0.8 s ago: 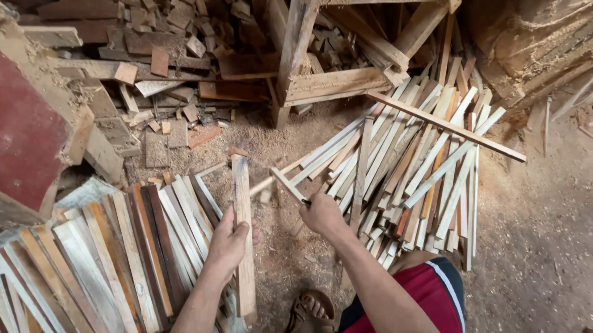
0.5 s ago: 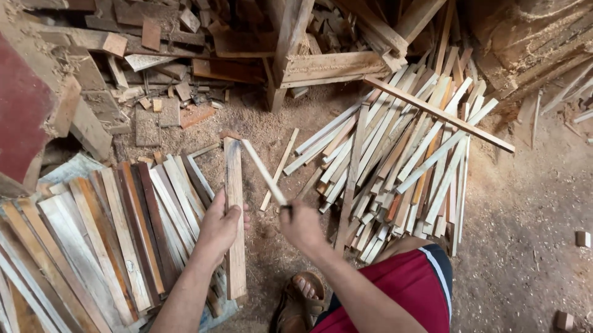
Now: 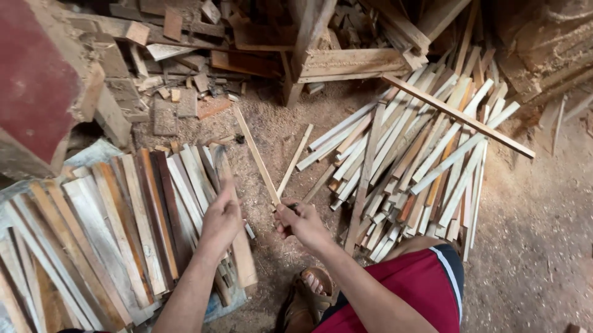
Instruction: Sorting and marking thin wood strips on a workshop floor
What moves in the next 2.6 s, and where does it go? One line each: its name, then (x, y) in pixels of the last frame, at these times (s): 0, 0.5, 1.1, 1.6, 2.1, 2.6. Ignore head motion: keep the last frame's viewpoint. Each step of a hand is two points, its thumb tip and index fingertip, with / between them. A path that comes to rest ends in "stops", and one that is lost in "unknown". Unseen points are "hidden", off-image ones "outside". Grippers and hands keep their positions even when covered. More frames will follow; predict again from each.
wide wooden slat with dark-stained end: (236, 220) (229, 200) (267, 176) (238, 187) (211, 213) (205, 215)
thin pale wood strip: (258, 161) (198, 181) (168, 182) (198, 198) stops
left hand: (230, 196)/(229, 173) (220, 187)/(239, 184) (214, 213)/(206, 194) (235, 227)/(235, 213) (241, 235)/(239, 207) (236, 236)/(233, 207)
right hand: (280, 206)/(278, 208) (253, 262)/(247, 247) (274, 229)/(279, 213) (264, 248)/(271, 207) (266, 254)/(267, 220) (265, 254)/(265, 224)

